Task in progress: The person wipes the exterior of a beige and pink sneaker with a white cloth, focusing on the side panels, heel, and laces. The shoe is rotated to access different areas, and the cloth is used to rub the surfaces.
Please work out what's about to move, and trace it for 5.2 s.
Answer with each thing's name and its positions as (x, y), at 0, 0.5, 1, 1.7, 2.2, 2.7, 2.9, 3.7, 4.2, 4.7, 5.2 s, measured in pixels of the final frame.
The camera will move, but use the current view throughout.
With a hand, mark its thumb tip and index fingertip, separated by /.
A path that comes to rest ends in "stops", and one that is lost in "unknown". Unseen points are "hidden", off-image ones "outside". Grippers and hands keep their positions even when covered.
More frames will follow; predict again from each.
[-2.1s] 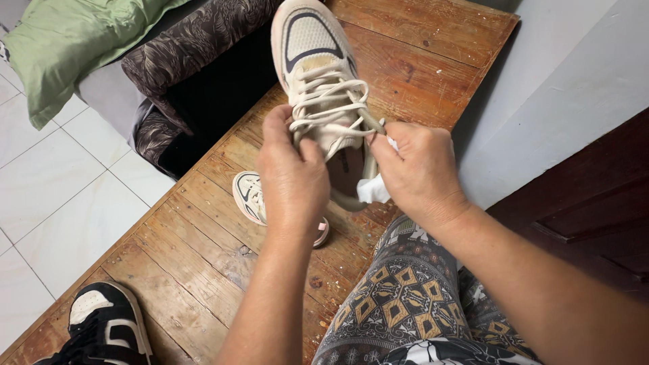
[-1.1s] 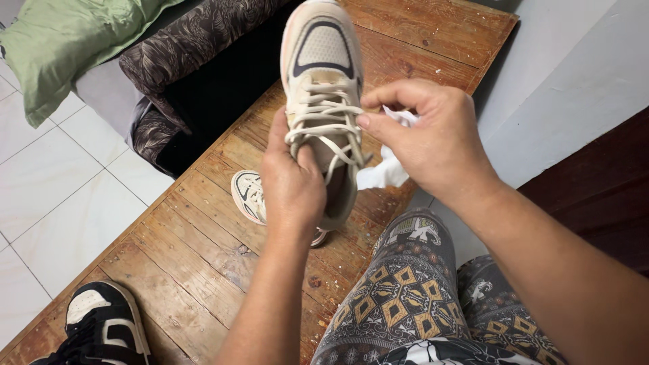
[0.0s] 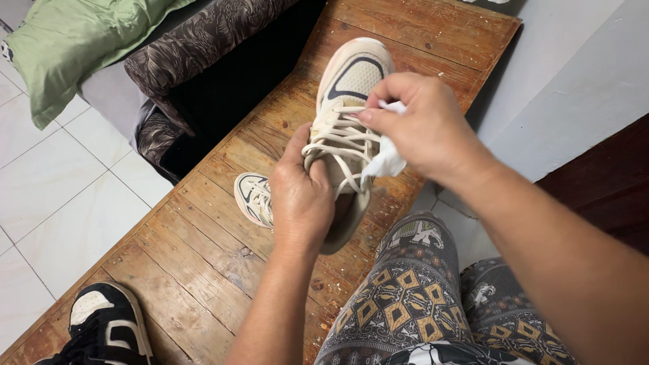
beige and pink sneaker: (343, 140) (336, 140) (331, 135) (321, 128) (327, 138) (341, 153) (338, 154) (342, 161) (342, 161) (332, 159) (331, 161)
white cloth: (385, 158) (388, 173) (382, 171) (384, 172) (394, 113) (365, 126) (359, 141) (373, 130) (372, 145) (357, 167) (354, 177)
left hand: (317, 154)/(316, 123) (308, 153)/(313, 123) (304, 143)/(309, 116) (296, 142)/(301, 127) (287, 127)/(286, 117) (300, 129)/(300, 122) (294, 136)/(298, 127) (300, 135)/(305, 128) (300, 131)/(307, 128) (288, 136)/(294, 128) (290, 133)/(294, 124)
right hand: (359, 115)/(367, 114) (356, 139)/(369, 127) (349, 130)/(357, 113) (354, 130)/(357, 122) (399, 108)/(399, 93) (357, 134)/(351, 114) (358, 147)/(346, 132) (379, 123)/(354, 117) (385, 138)/(352, 129) (354, 161)/(338, 151) (356, 168)/(338, 161)

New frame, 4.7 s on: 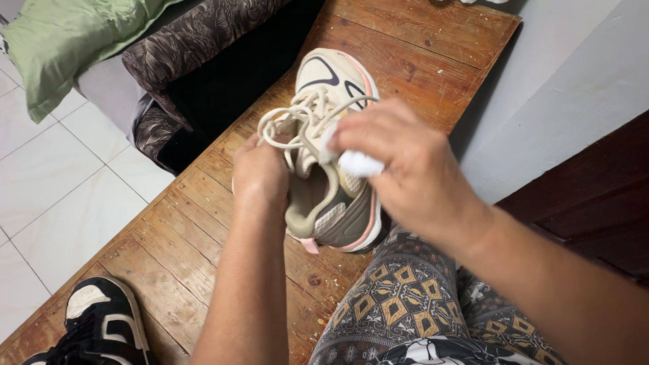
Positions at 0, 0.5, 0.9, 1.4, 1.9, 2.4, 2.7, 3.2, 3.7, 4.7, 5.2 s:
beige and pink sneaker: (330, 154) (329, 156) (338, 156) (341, 158) (326, 150) (315, 142) (322, 127) (330, 110) (331, 180) (336, 173) (336, 163)
white cloth: (355, 160) (352, 170) (370, 151) (376, 135) (360, 151) (359, 153) (373, 131) (396, 107) (357, 169) (340, 131) (345, 109)
left hand: (286, 130)/(292, 122) (287, 126)/(292, 118) (292, 126)/(301, 118) (292, 125)/(300, 121) (272, 122)/(285, 126) (265, 129)/(284, 125) (260, 99)/(267, 116) (383, 117)/(282, 63) (282, 100)/(295, 138) (258, 98)/(306, 143) (261, 93)/(300, 147)
right hand: (353, 154)/(336, 144) (355, 161)/(336, 154) (374, 143)/(355, 133) (386, 124)/(359, 122) (378, 151)/(349, 145) (352, 171)/(341, 141) (340, 190)/(356, 104) (365, 149)/(376, 85) (334, 201)/(336, 146) (330, 133)/(324, 125) (355, 118)/(345, 112)

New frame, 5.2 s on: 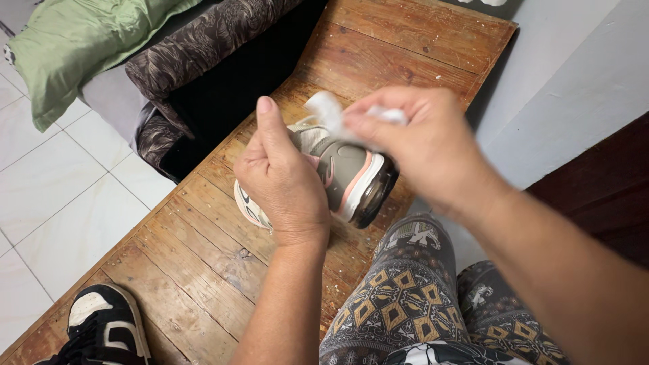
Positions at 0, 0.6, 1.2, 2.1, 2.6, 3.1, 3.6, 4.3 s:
white cloth: (345, 117) (347, 147) (367, 132) (394, 129) (398, 130) (371, 133) (352, 118) (386, 102)
left hand: (261, 103)/(300, 156) (261, 104)/(300, 146) (265, 104)/(298, 148) (282, 103)/(277, 139) (279, 109)/(278, 138) (291, 93)/(280, 142) (303, 89)/(300, 129) (352, 113)/(331, 126)
right hand: (354, 125)/(344, 120) (337, 153)/(335, 140) (350, 136)/(344, 134) (364, 133)/(358, 134) (365, 136)/(359, 136) (368, 123)/(359, 129) (361, 133)/(348, 127) (367, 111)/(362, 103)

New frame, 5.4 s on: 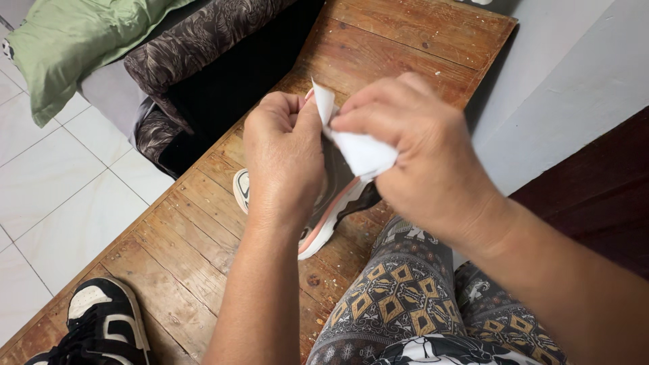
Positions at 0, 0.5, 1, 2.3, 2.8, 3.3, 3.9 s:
beige and pink sneaker: (335, 188) (338, 181) (340, 175) (331, 181) (332, 174) (334, 174) (329, 162)
white cloth: (360, 148) (364, 134) (367, 116) (362, 139) (376, 130) (379, 131) (380, 106)
left hand: (316, 90)/(321, 114) (320, 95)/(318, 118) (319, 98)/(312, 122) (300, 74)/(288, 113) (293, 87)/(290, 113) (297, 90)/(294, 113) (282, 95)/(281, 118)
right hand: (360, 138)/(340, 130) (344, 131)/(338, 116) (351, 125)/(348, 115) (348, 148)/(343, 133) (357, 141)/(357, 133) (353, 136)/(353, 128) (378, 106)/(368, 110)

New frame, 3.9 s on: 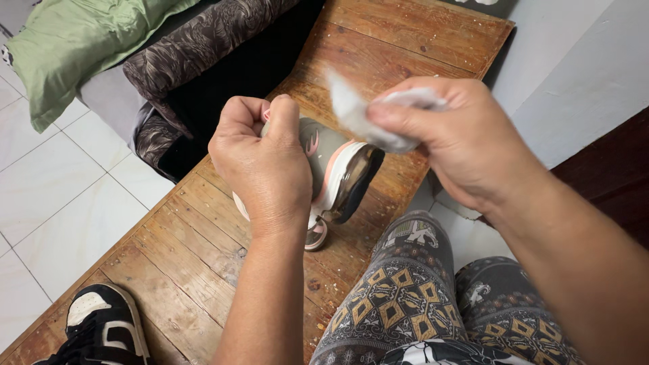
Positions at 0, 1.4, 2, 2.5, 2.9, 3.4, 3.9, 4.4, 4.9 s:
beige and pink sneaker: (327, 167) (325, 161) (323, 175) (327, 175) (332, 179) (328, 168) (338, 173) (327, 169) (333, 177)
white cloth: (377, 112) (375, 107) (370, 133) (368, 135) (370, 137) (383, 113) (361, 115) (371, 130) (363, 130)
left hand: (280, 101)/(279, 124) (273, 97)/(277, 118) (281, 105)/(271, 140) (289, 111)/(293, 134) (299, 108)/(296, 140) (289, 109)/(280, 146) (298, 111)/(287, 149) (282, 102)/(277, 140) (289, 103)/(292, 142)
right hand: (375, 111)/(365, 116) (372, 103)/(366, 105) (359, 148)/(359, 143) (348, 145)/(346, 139) (350, 151)/(346, 143) (417, 84)/(399, 89) (355, 130)/(348, 136) (362, 139)/(347, 129) (349, 140)/(334, 126)

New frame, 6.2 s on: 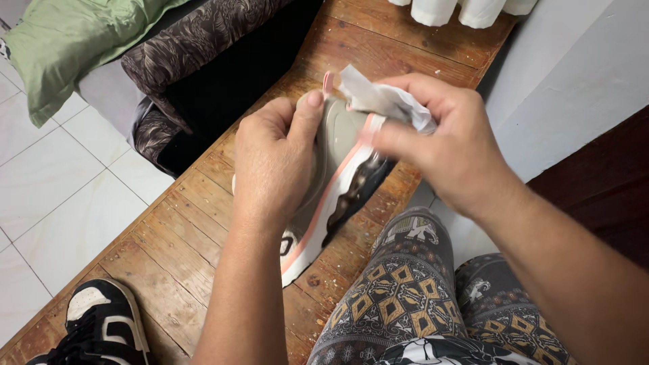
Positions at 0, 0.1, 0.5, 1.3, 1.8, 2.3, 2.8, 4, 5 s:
beige and pink sneaker: (324, 182) (326, 182) (326, 187) (327, 188) (322, 199) stops
white cloth: (383, 99) (377, 93) (375, 125) (380, 137) (373, 172) (387, 158) (385, 148) (374, 108) (363, 126)
left hand: (319, 90)/(313, 132) (316, 87)/(302, 135) (328, 95)/(321, 130) (322, 87)/(321, 119) (316, 92)/(311, 133) (311, 87)/(303, 127) (312, 93)/(302, 133) (300, 84)/(290, 133) (310, 97)/(302, 135)
right hand: (371, 135)/(365, 101) (376, 107)/(360, 100) (376, 128)/(347, 108) (380, 142)/(352, 122) (383, 164)/(360, 159) (388, 155)/(368, 146) (382, 145)/(366, 136) (372, 112)/(351, 96) (364, 124)/(343, 109)

